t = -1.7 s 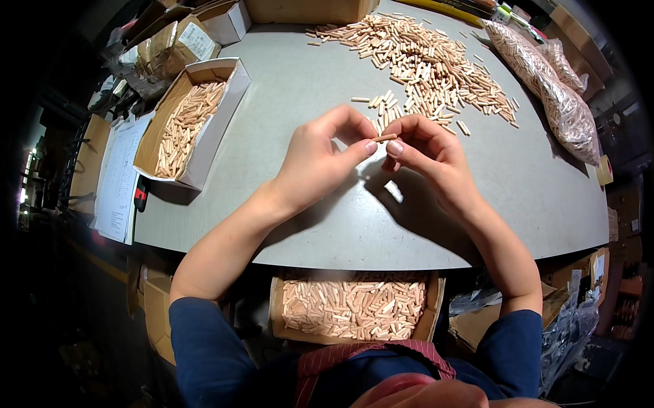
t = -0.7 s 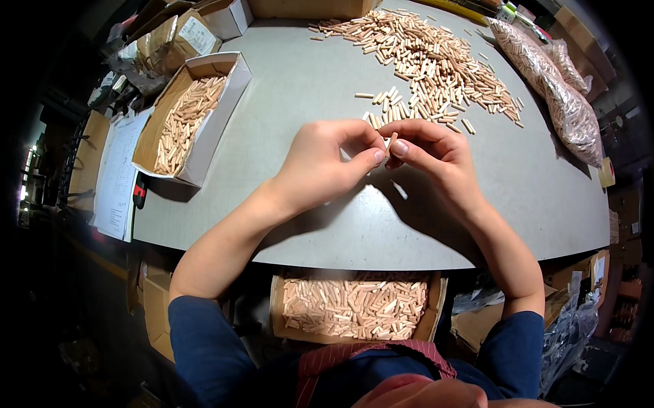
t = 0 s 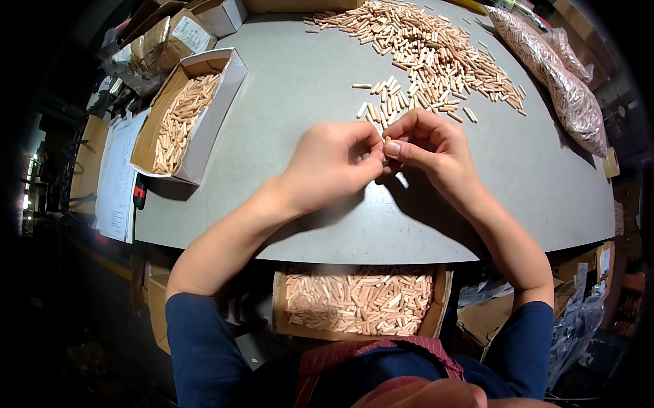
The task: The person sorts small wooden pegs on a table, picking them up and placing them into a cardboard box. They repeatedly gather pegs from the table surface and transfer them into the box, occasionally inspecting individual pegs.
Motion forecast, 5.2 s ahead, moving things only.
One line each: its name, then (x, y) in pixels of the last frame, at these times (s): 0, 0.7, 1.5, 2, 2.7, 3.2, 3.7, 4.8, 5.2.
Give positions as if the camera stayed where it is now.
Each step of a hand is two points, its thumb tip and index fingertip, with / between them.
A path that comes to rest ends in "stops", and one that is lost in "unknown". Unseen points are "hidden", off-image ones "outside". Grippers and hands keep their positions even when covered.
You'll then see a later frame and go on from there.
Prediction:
small wooden peg: (386, 146) (386, 139) (357, 125) hidden hidden hidden hidden hidden hidden
bunch of wooden pegs: hidden hidden hidden (420, 94) (381, 105) (391, 106) (396, 107) (385, 155) (369, 157)
left hand: (382, 156)/(376, 157) (378, 142)/(374, 147) (357, 130)/(353, 134) (207, 61)/(210, 56) (357, 127)/(344, 79) (377, 130)/(360, 114) (213, 39)/(202, 35) (384, 133)/(368, 87) (354, 95)/(332, 72)
right hand: (391, 146)/(388, 141) (392, 137)/(386, 129) (382, 148)/(367, 128) (464, 74)/(469, 62) (392, 123)/(388, 87) (412, 92)/(412, 78) (416, 90)/(431, 64) (398, 155)/(402, 98) (391, 183)/(382, 124)

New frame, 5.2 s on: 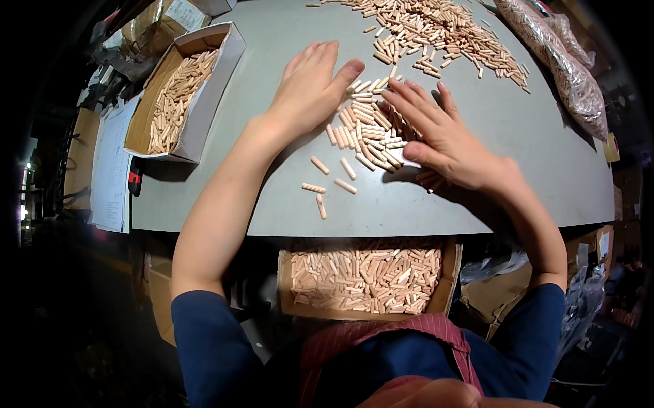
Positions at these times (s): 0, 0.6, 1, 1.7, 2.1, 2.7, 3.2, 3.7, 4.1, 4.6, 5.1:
bunch of wooden pegs: (374, 129) (386, 131) (398, 134) (387, 153) (387, 153) (387, 153) (392, 157) (385, 162) stops
left hand: (358, 65)/(332, 44) (361, 75)/(347, 50) (380, 92)/(386, 70) (361, 56)/(375, 66) (364, 65)/(369, 74) (364, 76)/(372, 72) (377, 97)/(398, 82) (374, 100)/(395, 90) (352, 68)/(361, 59) (354, 78)/(361, 63) (353, 79)/(361, 63)
right hand: (399, 153)/(387, 94) (463, 160)/(453, 137) (469, 174)/(461, 148) (467, 180)/(454, 154) (448, 224)/(427, 208) (463, 139)/(442, 109) (471, 147)/(454, 115) (458, 189)/(440, 173) (458, 154)/(442, 124) (444, 179)/(439, 156) (453, 179)/(437, 159)

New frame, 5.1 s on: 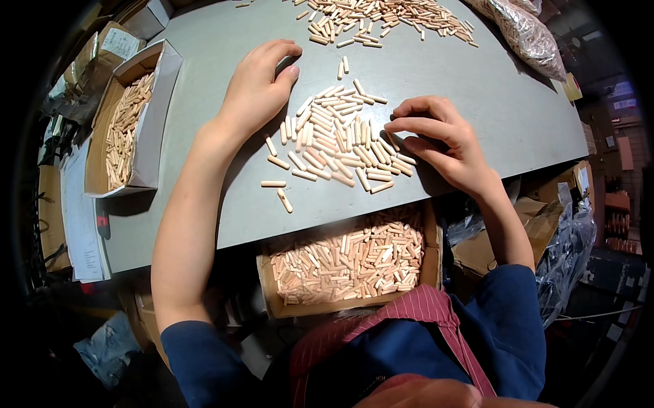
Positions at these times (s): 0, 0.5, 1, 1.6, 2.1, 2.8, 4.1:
small wooden peg: (392, 140) (389, 104) (371, 111) (360, 116) (350, 113) (361, 113) hidden
left hand: (292, 67)/(297, 50) (348, 102)/(350, 88) (359, 114)/(354, 106) (351, 119)/(345, 118) (347, 109)/(342, 110) (359, 95)/(355, 106) (282, 43)/(280, 38)
right hand: (414, 144)/(392, 127) (398, 109)/(393, 102) (380, 124)/(383, 103) (371, 135)/(373, 120) (361, 129)/(361, 117) (374, 113)/(371, 102) (436, 115)/(405, 102)

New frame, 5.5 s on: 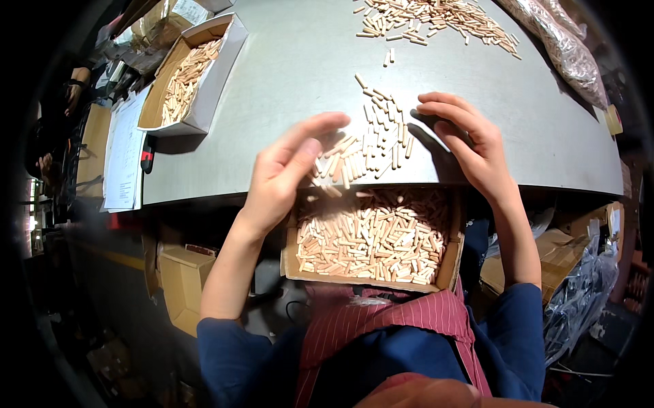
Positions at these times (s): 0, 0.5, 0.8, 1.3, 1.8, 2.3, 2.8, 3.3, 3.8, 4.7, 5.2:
small wooden peg: hidden hidden (397, 102) (239, 33) hidden hidden hidden hidden hidden hidden hidden
bunch of wooden pegs: (368, 148) (365, 144) (365, 144) (365, 144) (365, 144) (365, 144) (365, 144) (369, 146) (367, 145) (390, 133) (386, 127)
left hand: (317, 141)/(340, 120) (299, 129)/(316, 111) (307, 131)/(323, 114) (316, 118)/(321, 96) (327, 121)/(332, 100) (318, 125)/(325, 106) (292, 120)/(305, 104) (304, 169)/(321, 133) (289, 130)/(324, 104) (309, 120)/(358, 121) (390, 198)/(403, 153)
right hand: (442, 132)/(423, 111) (443, 118)/(422, 102) (413, 115)/(402, 104) (254, 28)/(253, 21) (452, 61)/(441, 49) (452, 64)/(446, 56) (452, 63)/(444, 50) stops

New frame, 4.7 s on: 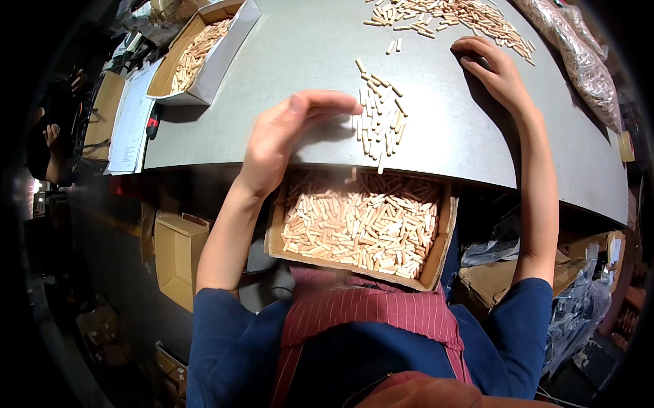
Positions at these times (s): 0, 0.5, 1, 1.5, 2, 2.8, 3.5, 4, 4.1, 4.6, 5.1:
bunch of wooden pegs: (380, 116) (381, 113) (384, 94) (397, 140) hidden hidden hidden hidden hidden hidden hidden
bunch of wooden pegs: hidden hidden hidden hidden hidden outside outside (404, 14) (413, 21) (423, 52) (388, 81)
left hand: (297, 95)/(350, 102) (376, 183)/(396, 139) (321, 112)/(354, 101) (411, 139)/(432, 113) (359, 134)/(384, 127) outside outside outside (408, 2)/(411, 3) (405, 40)/(418, 43) (345, 40)/(378, 42)
right hand: (464, 61)/(455, 46) (464, 60)/(455, 45) (463, 59)/(454, 44) (468, 55)/(457, 44) (469, 59)/(458, 50) (462, 49)/(469, 27) (458, 47)/(457, 36) (504, 44)/(497, 33) (501, 44)/(494, 34) (474, 42)/(464, 34) (430, 71)/(414, 45)

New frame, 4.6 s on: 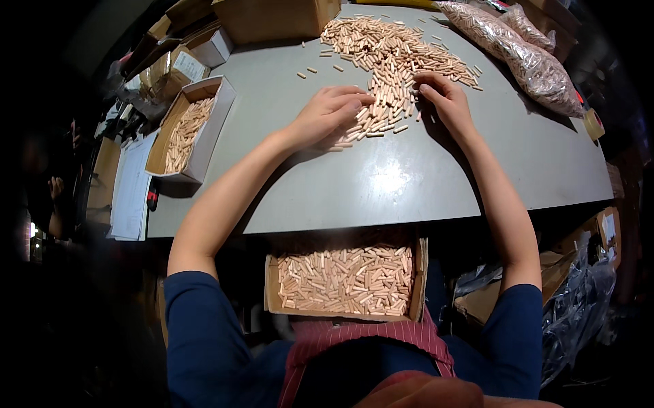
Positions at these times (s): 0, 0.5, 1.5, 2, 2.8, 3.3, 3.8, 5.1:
bunch of wooden pegs: (376, 112) (345, 150) (362, 141) (354, 143) (354, 143) (354, 143) (357, 148) (370, 145)
left hand: (359, 105)/(372, 103) (304, 122)/(335, 113) (355, 168)/(354, 122) (326, 121)/(340, 128) (324, 123)/(330, 122) (323, 122)/(326, 117) (348, 143)/(345, 136) (356, 162)/(374, 132)
right hand: (422, 87)/(413, 81) (383, 130)/(368, 107) (395, 124)/(380, 113) (390, 128)/(387, 121) (392, 119)/(385, 112) (390, 118)/(389, 111) (375, 138)/(366, 128) (416, 81)/(412, 76)

